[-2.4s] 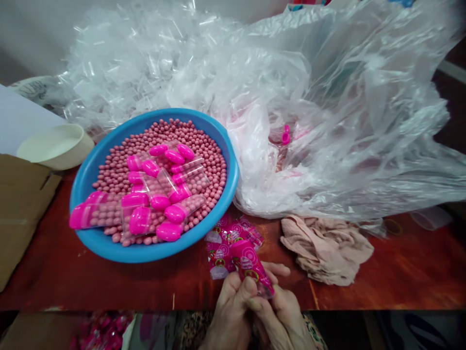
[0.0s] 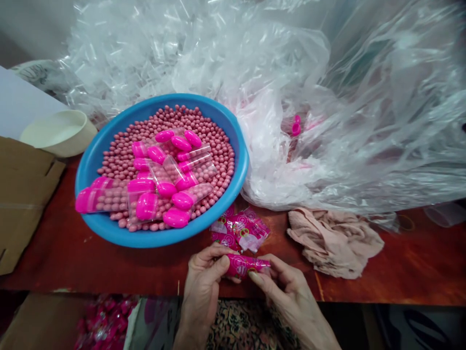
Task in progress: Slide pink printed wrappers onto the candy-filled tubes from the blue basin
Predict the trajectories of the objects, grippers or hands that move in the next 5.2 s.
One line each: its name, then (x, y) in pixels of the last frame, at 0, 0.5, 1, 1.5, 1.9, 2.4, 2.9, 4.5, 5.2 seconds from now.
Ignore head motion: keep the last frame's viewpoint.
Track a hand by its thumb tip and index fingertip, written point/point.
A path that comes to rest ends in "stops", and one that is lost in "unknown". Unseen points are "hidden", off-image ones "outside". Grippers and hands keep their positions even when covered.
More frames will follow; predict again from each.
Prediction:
candy-filled tube with pink cap: (244, 264) (242, 263) (238, 262) (236, 259) (235, 267) (222, 270) (205, 290) hidden hidden
pink printed wrapper: (246, 264) (244, 263) (241, 262) (238, 259) (237, 267) (225, 269) (210, 288) hidden hidden
left hand: (230, 255)/(230, 254) (226, 251)/(224, 249) (223, 248)/(220, 246) (220, 249)/(219, 245) (219, 255)/(218, 252) (206, 262)/(207, 259) (190, 288)/(191, 286) (334, 292)/(356, 273) (225, 233)/(220, 218)
right hand: (250, 271)/(252, 279) (255, 268)/(258, 289) (260, 260)/(251, 261) (255, 259)/(255, 269) (258, 261)/(262, 280) (245, 278)/(244, 288) (251, 280)/(248, 282) (340, 255)/(330, 241) (339, 248)/(346, 239)

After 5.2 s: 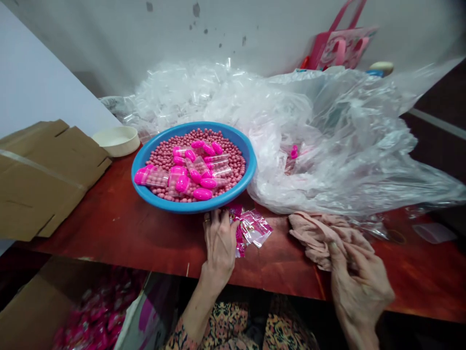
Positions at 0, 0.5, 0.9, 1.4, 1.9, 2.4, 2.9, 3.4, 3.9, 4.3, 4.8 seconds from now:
pink printed wrapper: hidden hidden (247, 222) (253, 232) (245, 239) (232, 249) (232, 252) (198, 249) (181, 243) (169, 234) (173, 237)
left hand: (235, 222)/(232, 211) (237, 227)/(236, 215) (238, 222)/(239, 229) (245, 230)/(243, 234) (242, 231)/(233, 246) (224, 236)/(220, 249) (226, 241)/(226, 236) (185, 241)/(185, 246) (168, 236)/(165, 241) (152, 230)/(150, 236) (158, 237)/(150, 235)
right hand: (334, 243)/(340, 238) (252, 227)/(248, 228) (257, 233)/(249, 231) (255, 239)/(253, 242) (255, 243)/(251, 248) (236, 249)/(236, 246) (243, 248)/(240, 246) (217, 144)/(221, 139) (221, 139)/(219, 141) (202, 156)/(201, 154) (215, 164)/(211, 155)

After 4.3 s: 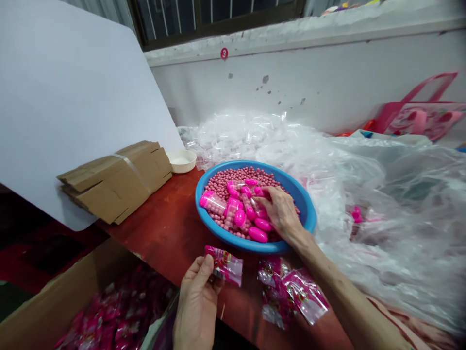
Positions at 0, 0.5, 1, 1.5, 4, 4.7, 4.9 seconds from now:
pink printed wrapper: (224, 264) (224, 269) (236, 275) (246, 281) (270, 303) (272, 293) (275, 292)
candy-filled tube with pink cap: hidden hidden (278, 193) (278, 193) hidden (309, 338) (307, 338)
left hand: (211, 254)/(207, 259) (209, 262)/(206, 257) (222, 265)/(223, 259) (236, 271)/(228, 269) (253, 287)/(245, 293) (284, 301)/(278, 281) (284, 299)/(281, 280)
right hand: (260, 195)/(256, 192) (276, 208)/(270, 198) (264, 286)/(258, 262) (266, 282)/(256, 272) unknown

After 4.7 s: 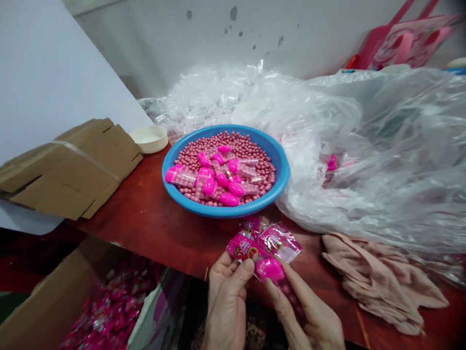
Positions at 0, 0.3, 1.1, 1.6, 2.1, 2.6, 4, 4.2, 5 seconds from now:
pink printed wrapper: (246, 251) (248, 250) (247, 247) (241, 246) (241, 245) (238, 247) (251, 243) (253, 243) (249, 241)
candy-filled tube with pink cap: (279, 281) (276, 282) (273, 281) (267, 280) (269, 281) (266, 277) (277, 271) (277, 272) (269, 272)
left hand: (255, 256)/(250, 239) (255, 255)/(253, 238) (257, 255)/(259, 244) (251, 251)/(252, 243) (250, 249)/(253, 246) (247, 247)/(249, 252) (268, 260)/(272, 264) (270, 262)/(274, 262) (262, 260)/(265, 265)
right hand: (271, 287)/(273, 259) (272, 288)/(269, 257) (265, 276)/(269, 245) (261, 278)/(268, 244) (259, 277)/(267, 245) (259, 278)/(259, 254) (268, 274)/(270, 273) (269, 277)/(272, 270) (271, 279)/(264, 274)

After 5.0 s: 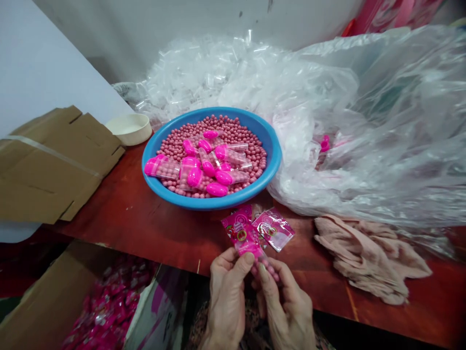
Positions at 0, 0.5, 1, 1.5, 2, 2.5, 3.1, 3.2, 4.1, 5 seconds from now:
pink printed wrapper: (240, 231) (243, 230) (236, 233) (230, 235) (232, 242) (235, 239) (236, 242) (238, 243) (235, 245) (262, 250)
candy-filled tube with pink cap: (260, 262) (260, 260) (253, 263) (245, 267) (246, 271) (248, 269) (248, 275) (249, 276) (244, 273) (251, 273)
left hand: (253, 250)/(257, 254) (252, 251)/(258, 257) (243, 248)/(254, 250) (230, 247)/(251, 246) (232, 261)/(255, 259) (243, 265)/(251, 251) (234, 260)/(245, 250) (238, 264)/(248, 254) (240, 267)/(249, 257) (256, 279)/(262, 287)
right hand: (262, 268)/(256, 262) (263, 266)/(257, 262) (252, 271)/(248, 271) (246, 268)/(240, 279) (248, 276)/(240, 288) (249, 273)/(243, 287) (248, 279)/(241, 287) (248, 282)/(242, 295) (241, 278)/(231, 284) (247, 260)/(247, 272)

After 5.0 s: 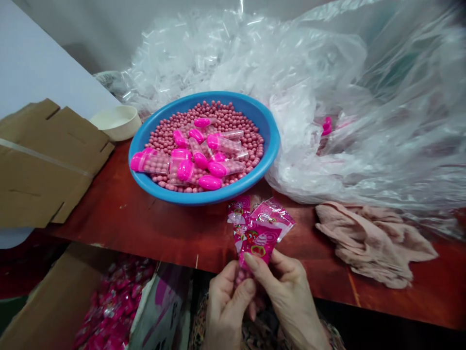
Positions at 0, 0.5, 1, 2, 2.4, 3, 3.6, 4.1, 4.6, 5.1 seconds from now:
pink printed wrapper: (260, 243) (278, 249) (276, 260) (250, 232) (256, 242) (281, 240) (287, 242) (273, 243) (265, 238) (260, 230)
candy-filled tube with pink cap: (249, 267) (252, 272) (251, 276) (245, 261) (247, 269) (256, 262) (260, 261) (256, 267) (249, 260) (247, 253)
left hand: (254, 274)/(260, 280) (264, 274)/(265, 285) (260, 276)/(261, 257) (243, 251)/(254, 266) (243, 261)/(244, 256) (252, 266)/(264, 269) (256, 262)/(262, 261) (251, 261)/(257, 257) (248, 259)/(256, 264) (245, 251)/(251, 260)
right hand: (244, 255)/(245, 267) (260, 258)/(248, 249) (242, 260)/(244, 281) (259, 250)/(245, 257) (241, 259)/(237, 261) (262, 252)/(259, 252) (255, 256)/(247, 249) (241, 250)/(230, 250) (262, 246)/(238, 255) (288, 248)/(265, 225)

